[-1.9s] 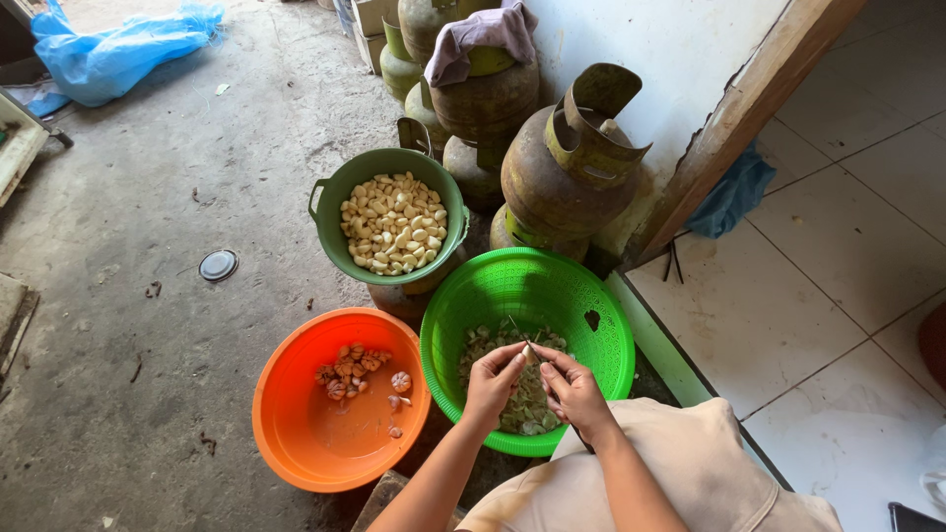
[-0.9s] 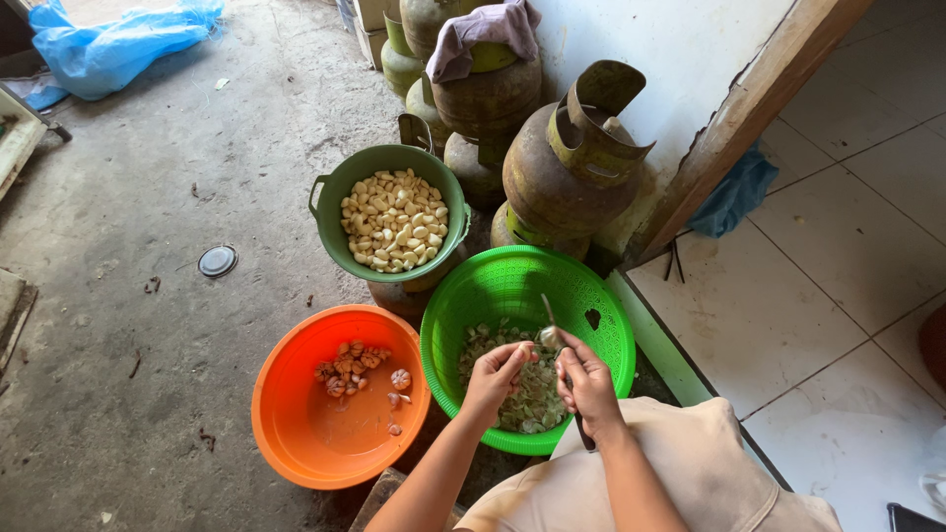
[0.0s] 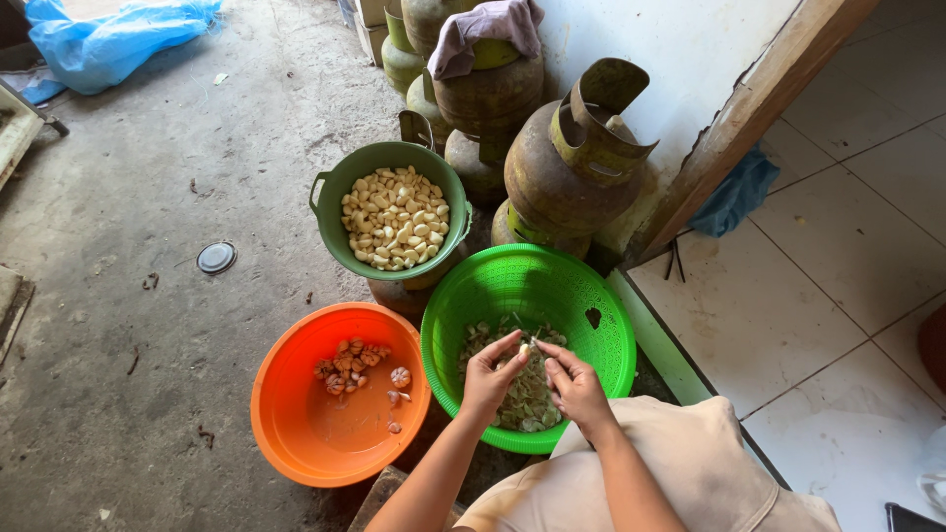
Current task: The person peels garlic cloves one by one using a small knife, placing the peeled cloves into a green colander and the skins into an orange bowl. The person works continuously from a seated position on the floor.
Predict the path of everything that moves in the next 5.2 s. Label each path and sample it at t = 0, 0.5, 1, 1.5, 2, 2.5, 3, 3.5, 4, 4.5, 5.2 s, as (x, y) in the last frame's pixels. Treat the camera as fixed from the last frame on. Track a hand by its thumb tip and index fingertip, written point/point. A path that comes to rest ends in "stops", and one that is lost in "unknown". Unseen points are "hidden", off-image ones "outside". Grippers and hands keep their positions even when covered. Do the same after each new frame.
small dark-handled knife: (542, 359) (558, 356) (535, 372) (534, 368) (545, 360) (543, 365) (560, 346) (546, 353) (550, 353) (534, 357) (548, 361)
garlic clove: (525, 349) (517, 348) (515, 351) (514, 351) (518, 348) (519, 352) (515, 347) (406, 237) hidden hidden hidden
garlic clove: hidden hidden hidden hidden hidden hidden hidden hidden (484, 369) (513, 352) (507, 346)
left hand: (525, 356)/(520, 334) (507, 346)/(512, 339) (509, 350)/(511, 348) (509, 350)/(512, 347) (511, 348)/(515, 348) (513, 350)/(514, 352) (507, 348)/(514, 334) (411, 231)/(408, 241) (486, 352)/(501, 340) (509, 354)/(511, 345) (510, 351)/(506, 333)
right hand: (546, 363)/(535, 343) (553, 360)/(545, 337) (531, 378)/(525, 348) (531, 377)/(522, 352) (540, 367)/(530, 344) (538, 371)/(527, 351) (560, 355)/(556, 333) (539, 361)/(544, 342) (542, 364)/(541, 360) (536, 362)/(526, 343) (532, 361)/(543, 346)

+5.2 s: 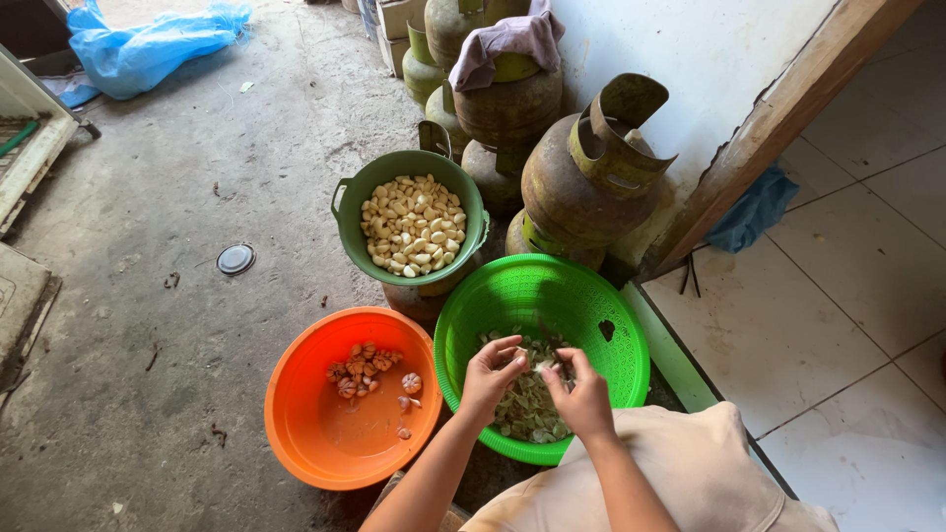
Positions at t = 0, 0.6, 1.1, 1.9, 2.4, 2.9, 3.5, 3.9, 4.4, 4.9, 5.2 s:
garlic clove: (520, 353) (526, 355) (542, 352) (551, 356) (528, 348) stops
left hand: (524, 358)/(519, 340) (525, 357)/(523, 353) (543, 357)/(541, 352) (547, 366)/(554, 356) (524, 350)/(528, 345) (528, 354)/(527, 350) (531, 354)/(531, 353) (533, 353)/(533, 353) (530, 353)/(536, 342) (532, 355)/(534, 345) (532, 357)/(531, 349)
right hand: (545, 369)/(557, 354) (536, 377)/(529, 351) (551, 368)/(544, 359) (568, 364)/(567, 371) (576, 356)/(569, 349) (542, 375)/(536, 353) (548, 371)/(538, 355) (546, 372)/(537, 355) (555, 370)/(543, 354) (543, 372)/(535, 352) (543, 374)/(534, 356)

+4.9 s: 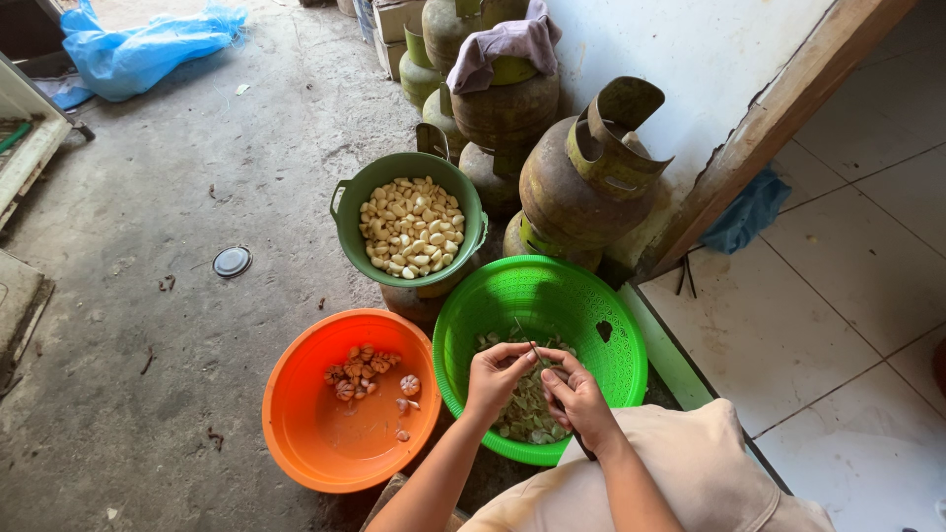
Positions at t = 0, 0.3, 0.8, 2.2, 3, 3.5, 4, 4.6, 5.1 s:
garlic clove: (532, 349) (532, 352) (535, 350) (532, 354) (466, 270) hidden hidden hidden hidden
garlic clove: hidden hidden hidden hidden hidden (487, 353) (532, 367) stops
left hand: (532, 356)/(534, 345) (532, 357)/(531, 350) (532, 356)/(533, 344) (529, 355)/(534, 350) (458, 268)/(463, 269) (483, 333)/(491, 330) (521, 363)/(526, 365) (528, 365)/(533, 368) (535, 362)/(534, 366)
right hand: (544, 372)/(535, 352) (543, 374)/(534, 356) (547, 370)/(536, 351) (547, 373)/(537, 353) (544, 377)/(542, 353) (553, 371)/(553, 368) (527, 376)/(534, 362) (536, 375)/(540, 369) (539, 366)/(544, 366)

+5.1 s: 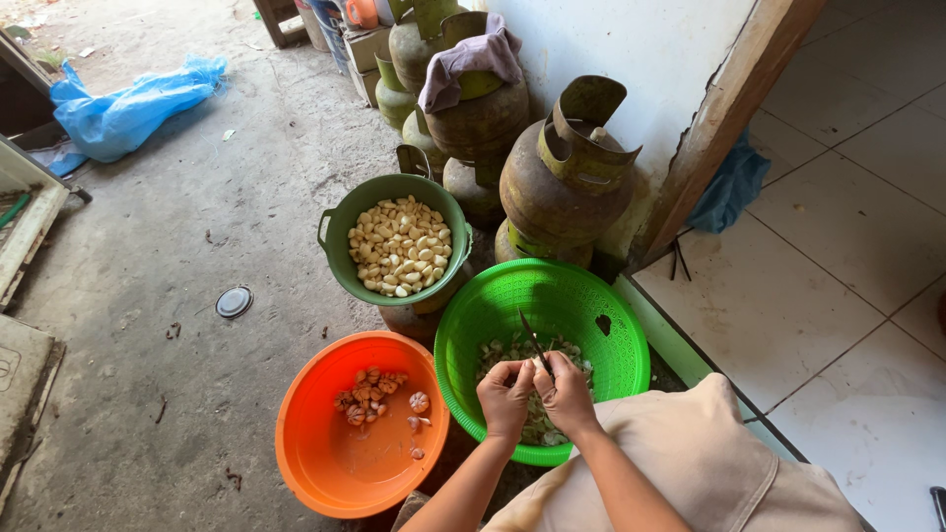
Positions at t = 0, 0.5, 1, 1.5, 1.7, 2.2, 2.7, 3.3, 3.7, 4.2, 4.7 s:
small dark-handled knife: (544, 361) (568, 361) (569, 362) (554, 358) (538, 364) (532, 366) (536, 361) (539, 369) (556, 360) (554, 358) (533, 360)
garlic clove: (532, 364) (531, 369) (528, 362) (524, 355) (517, 350) (516, 355) (523, 357) (523, 358) (535, 361) (520, 353) (521, 352)
left hand: (530, 363)/(531, 367) (518, 360)/(525, 361) (496, 346)/(509, 341) (520, 357)/(522, 352) (510, 354)/(509, 353) (511, 356)/(510, 355) (523, 357)/(523, 356) (514, 358)/(520, 348) (529, 363)/(535, 349) (520, 362)/(522, 344) (525, 360)/(522, 342)
right hand: (533, 367)/(539, 366) (563, 348)/(552, 352) (562, 346)/(559, 333) (551, 355)/(545, 328) (529, 369)/(521, 338) (526, 370)/(522, 342) (535, 364)/(530, 362) (542, 356)/(540, 368) (559, 348)/(556, 357) (543, 358)/(546, 331) (535, 365)/(523, 347)

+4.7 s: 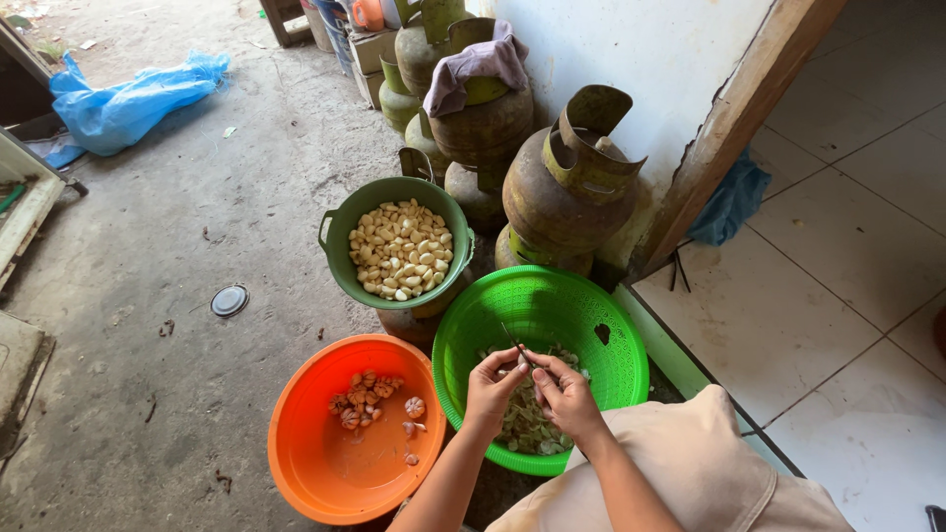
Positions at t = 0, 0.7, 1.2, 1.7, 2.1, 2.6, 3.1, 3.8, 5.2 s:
small dark-handled knife: (534, 368) (546, 380) (557, 377) (534, 375) (538, 374) (551, 365) (549, 372) (536, 364) (571, 375)
left hand: (526, 367)/(523, 349) (522, 363)/(520, 350) (509, 361)/(515, 350) (523, 373)/(520, 357) (520, 369)/(521, 353) (506, 364)/(511, 353) (421, 259)/(408, 231) (506, 363)/(508, 356) (528, 374)/(532, 368)
right hand: (536, 373)/(524, 355) (543, 369)/(529, 355) (556, 361)/(544, 345) (532, 379)/(520, 356) (541, 371)/(527, 357) (550, 367)/(543, 350) (534, 378)/(545, 355) (534, 376)/(532, 347) (540, 375)/(541, 366)

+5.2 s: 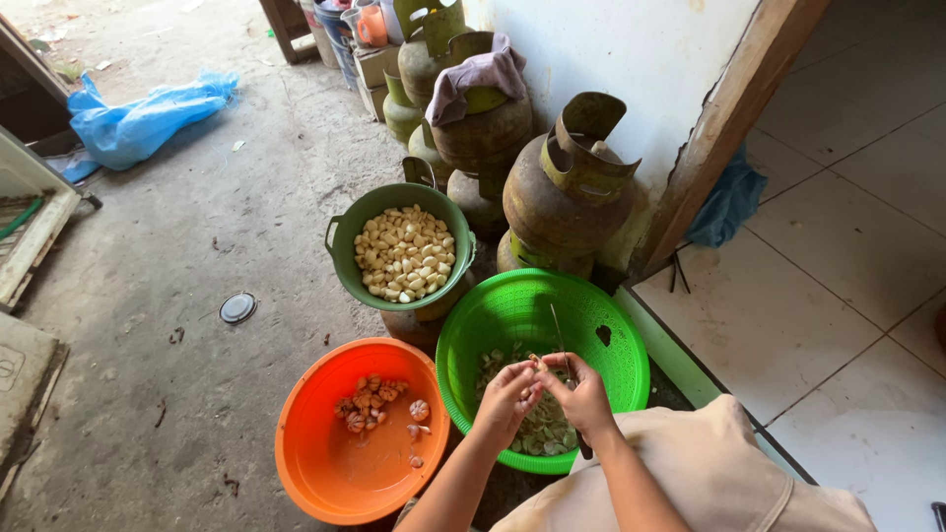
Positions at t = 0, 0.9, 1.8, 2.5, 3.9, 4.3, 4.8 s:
small dark-handled knife: (571, 371) (549, 388) (555, 383) (568, 370) (551, 370) (546, 376) (542, 375)
left hand: (529, 371)/(532, 366) (532, 379)/(533, 375) (535, 375)/(541, 369) (529, 379)/(533, 365) (515, 361)/(519, 351) stops
right hand: (539, 371)/(541, 363) (549, 397)/(541, 372) (550, 376)/(547, 382) (569, 357)/(563, 363) (551, 370)/(537, 354) stops

